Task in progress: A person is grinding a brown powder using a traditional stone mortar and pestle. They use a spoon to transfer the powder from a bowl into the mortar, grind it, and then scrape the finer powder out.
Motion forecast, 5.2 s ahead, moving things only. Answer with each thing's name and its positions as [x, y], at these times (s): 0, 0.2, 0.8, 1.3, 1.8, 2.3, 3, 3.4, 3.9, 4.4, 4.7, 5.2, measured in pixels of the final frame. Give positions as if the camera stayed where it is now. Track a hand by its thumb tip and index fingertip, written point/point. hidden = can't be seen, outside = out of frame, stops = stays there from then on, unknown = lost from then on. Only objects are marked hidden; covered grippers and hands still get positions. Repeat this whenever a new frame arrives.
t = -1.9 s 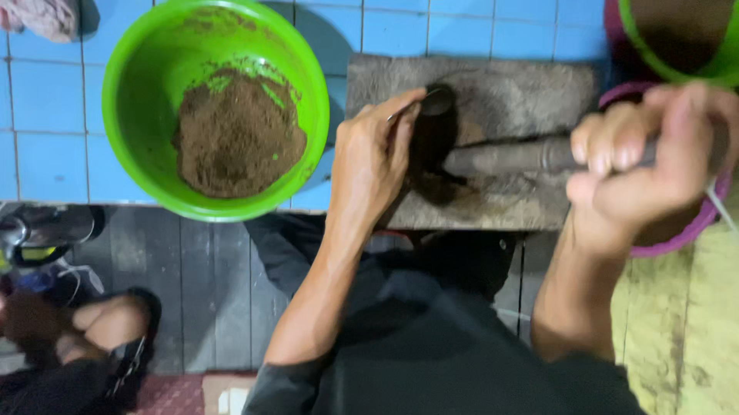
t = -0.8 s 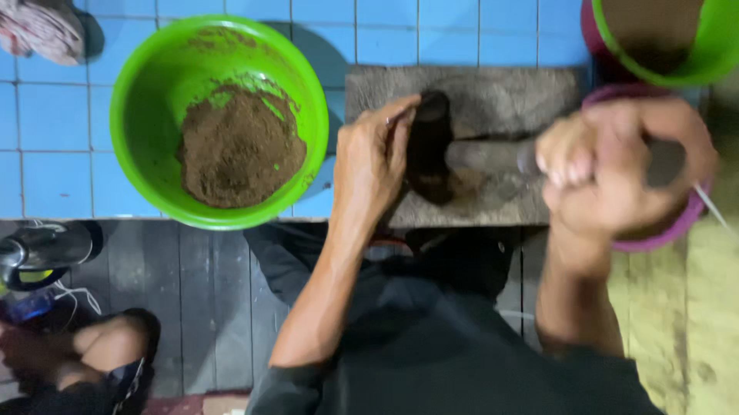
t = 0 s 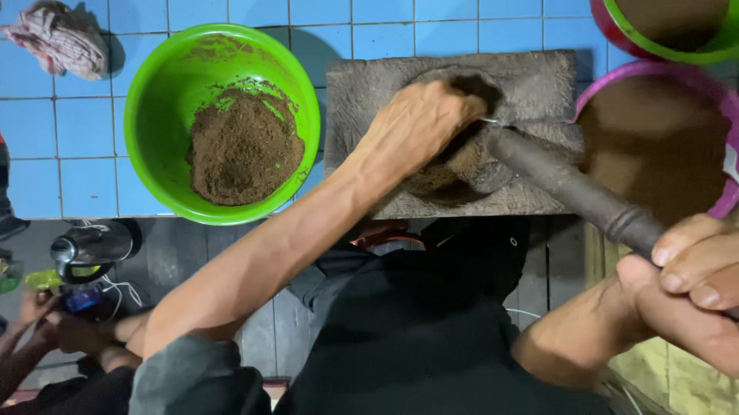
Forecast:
long dark pestle: [606, 213] [613, 215] [613, 215] [604, 213] [602, 214] [594, 205] [589, 203] [605, 213] [605, 218] [593, 179] [520, 145] [479, 125]
metal spoon: [483, 120] [460, 121] [458, 167] [426, 151] [447, 176] [455, 149] [441, 141] [465, 130] [437, 127] [392, 120] [391, 124] [383, 116]
left hand: [451, 103]/[466, 118] [461, 119]/[468, 112] [444, 157]/[454, 166] [413, 150]/[414, 147] [443, 174]/[447, 162] [435, 156]/[441, 166] [421, 145]/[429, 157] [452, 118]/[465, 122] [422, 118]/[426, 127] [394, 120]/[409, 100] stops
right hand: [650, 238]/[707, 297] [732, 292]/[707, 301] [705, 257]/[696, 307] [661, 233]/[654, 304] [689, 254]/[686, 307] [730, 327]/[683, 291] [712, 321]/[680, 285] [735, 343]/[685, 314] [688, 266]/[688, 302] [632, 242]/[635, 230] [638, 107]/[607, 130] [638, 138]/[547, 152]

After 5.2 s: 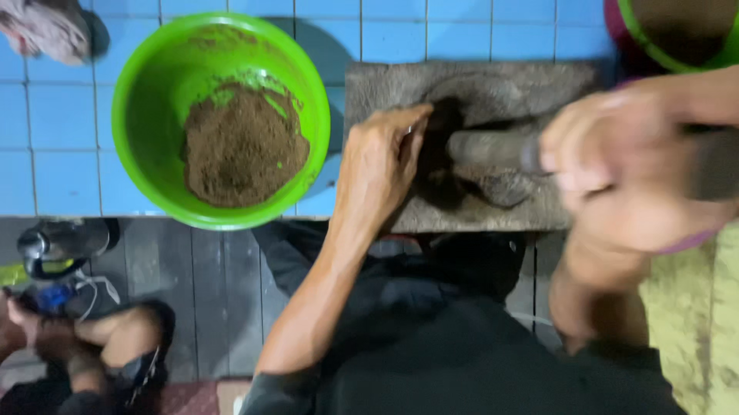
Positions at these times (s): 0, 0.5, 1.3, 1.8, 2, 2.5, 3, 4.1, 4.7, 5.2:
long dark pestle: [529, 152] [533, 149] [617, 204] [617, 208] [616, 208] [618, 205] [620, 204] [614, 206] stops
metal spoon: [409, 129] [410, 127] [386, 148] [431, 169] [441, 164] [449, 163] [444, 146] [455, 153] [462, 144] [473, 115]
left hand: [419, 128]/[433, 112] [418, 125]/[430, 106] [381, 152]/[386, 119] [427, 175]/[433, 135] [439, 171]/[448, 135] [441, 175]/[453, 132] [443, 153]/[450, 117] [461, 155]/[457, 177] [442, 144]/[448, 152] [475, 118]/[488, 105]
right hand: [727, 186]/[596, 182] [669, 116]/[627, 107] outside/[728, 248] [738, 237]/[723, 254] [734, 234]/[724, 255] [737, 240]/[720, 260] [735, 237]/[718, 259] [732, 244]/[709, 266] outside/[710, 266] outside/[711, 265]

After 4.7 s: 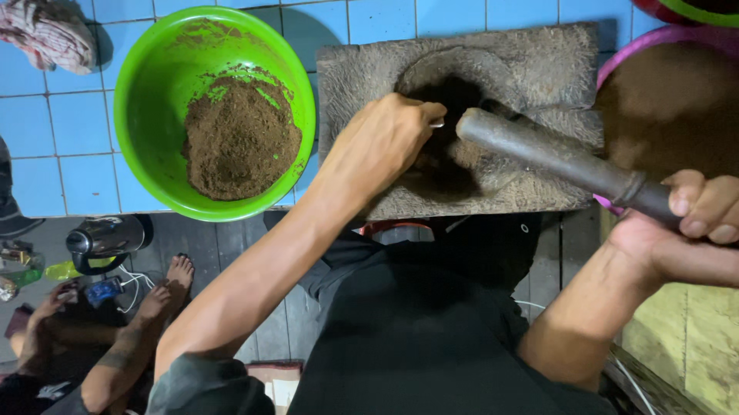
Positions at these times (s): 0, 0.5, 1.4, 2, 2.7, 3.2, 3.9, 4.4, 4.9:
long dark pestle: [612, 182] [613, 185] [610, 175] [478, 117] [475, 140] [552, 149] [552, 166] [514, 171] [507, 160]
metal spoon: [435, 123] [444, 92] [426, 129] [395, 106] [396, 104] [395, 104] [395, 106] [394, 105] [391, 97]
left hand: [415, 125]/[422, 133] [446, 95]/[461, 79] [409, 137]/[421, 138] [399, 116]/[409, 96] [398, 105]/[406, 90] [398, 107]/[405, 97] [401, 107]/[407, 92] [401, 107]/[407, 93] [400, 105]/[414, 89]
right hand: outside/[723, 243] outside/[723, 243] outside/[736, 236] [532, 56]/[539, 64] [543, 101]/[545, 122] [612, 167]/[618, 167] [681, 226]/[657, 192] [621, 166]/[586, 192] [588, 143]/[584, 169]

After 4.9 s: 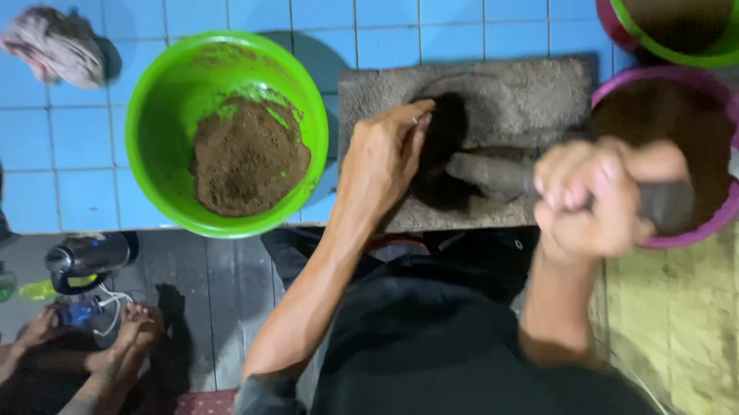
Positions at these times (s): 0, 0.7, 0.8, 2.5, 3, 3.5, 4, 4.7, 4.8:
long dark pestle: [531, 180] [631, 241] [630, 243] [597, 185] [587, 195] [529, 177] [510, 161] [641, 225] [633, 224]
metal spoon: [416, 120] [474, 174] [467, 185] [419, 129] [409, 125] [411, 125] [411, 127] [481, 131] [476, 141]
left hand: [425, 128]/[438, 113] [468, 166]/[480, 165] [465, 183]/[481, 172] [419, 132]/[425, 115] [411, 126]/[418, 110] [414, 127]/[419, 112] [414, 125]/[419, 111] [445, 140]/[456, 147] [447, 140]/[459, 153]
right hand: [607, 166]/[605, 189] [624, 240]/[661, 299] [638, 267]/[655, 301] [622, 208]/[621, 216] [608, 210]/[669, 240] [608, 163]/[609, 182] [570, 122]/[580, 139] outside/[729, 287] outside/[721, 292]

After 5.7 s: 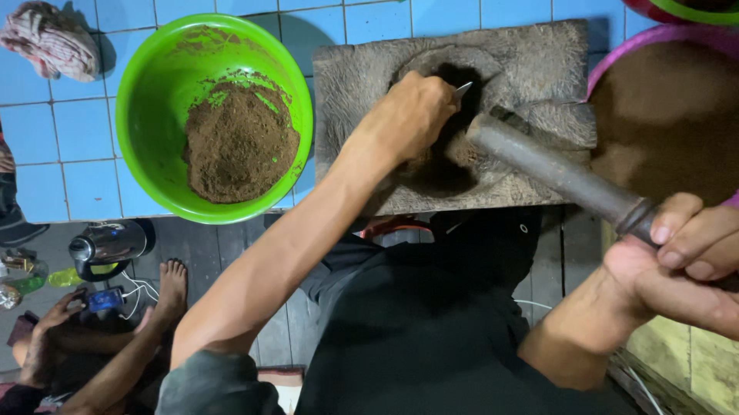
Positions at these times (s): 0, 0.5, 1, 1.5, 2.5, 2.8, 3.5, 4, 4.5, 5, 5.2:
long dark pestle: [612, 203] [610, 205] [614, 207] [588, 198] [479, 129] [485, 131] [477, 142] [572, 195] [617, 215] [615, 212] [611, 211]
metal spoon: [460, 92] [450, 116] [413, 132] [436, 106] [393, 96] [390, 96] [392, 94] [443, 113] [461, 161] [402, 147] [412, 149]
left hand: [448, 104]/[438, 119] [426, 141]/[435, 140] [392, 147]/[401, 163] [407, 118]/[426, 130] [391, 100]/[406, 85] [390, 99]/[404, 83] [392, 99]/[406, 84] [416, 110]/[419, 117] [445, 146]/[445, 156] [388, 138]/[422, 112] [400, 149]/[408, 151]
right hand: outside/[702, 278] outside/[697, 279] outside/[700, 283] [729, 242]/[704, 263] [550, 96]/[547, 141] [524, 106]/[546, 121] [568, 108]/[557, 122] [572, 231]/[616, 271] [699, 246]/[698, 304] [633, 229]/[677, 299] [630, 241]/[697, 301]

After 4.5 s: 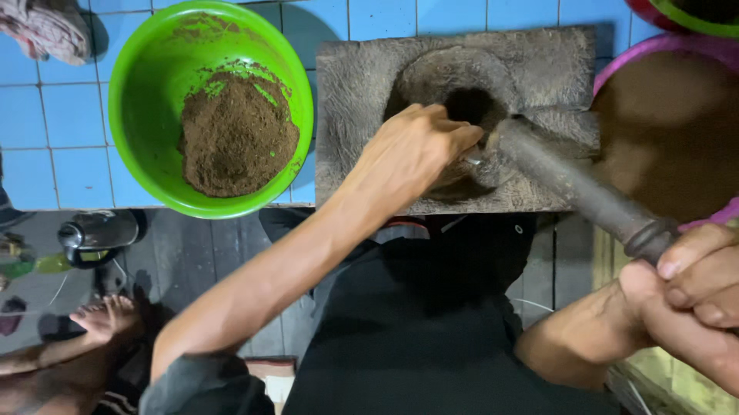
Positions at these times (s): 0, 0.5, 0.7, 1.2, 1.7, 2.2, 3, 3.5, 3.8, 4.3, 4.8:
long dark pestle: [624, 221] [622, 218] [617, 217] [608, 206] [606, 203] [599, 168] [486, 129] [563, 158] [535, 169] [511, 138] [527, 127]
metal spoon: [470, 160] [410, 145] [420, 146] [467, 140] [410, 152] [428, 124] [411, 111] [410, 116] [409, 114] [416, 108] [414, 116]
left hand: [453, 144]/[454, 155] [396, 134]/[433, 109] [407, 146]/[416, 148] [454, 144]/[456, 150] [397, 150]/[421, 140] [412, 131]/[431, 116] [417, 112]/[436, 101] [419, 118]/[435, 104] [418, 112]/[433, 99] [424, 104]/[438, 90] [416, 121]/[440, 87]
right hand: [706, 257]/[700, 313] [639, 236]/[678, 307] [635, 248]/[698, 309] [613, 232]/[714, 293] [607, 232]/[711, 287] [608, 182]/[712, 226] [481, 101]/[507, 143] [613, 140]/[609, 190] [559, 147]/[562, 198] [515, 88]/[531, 142] [553, 99]/[572, 130]

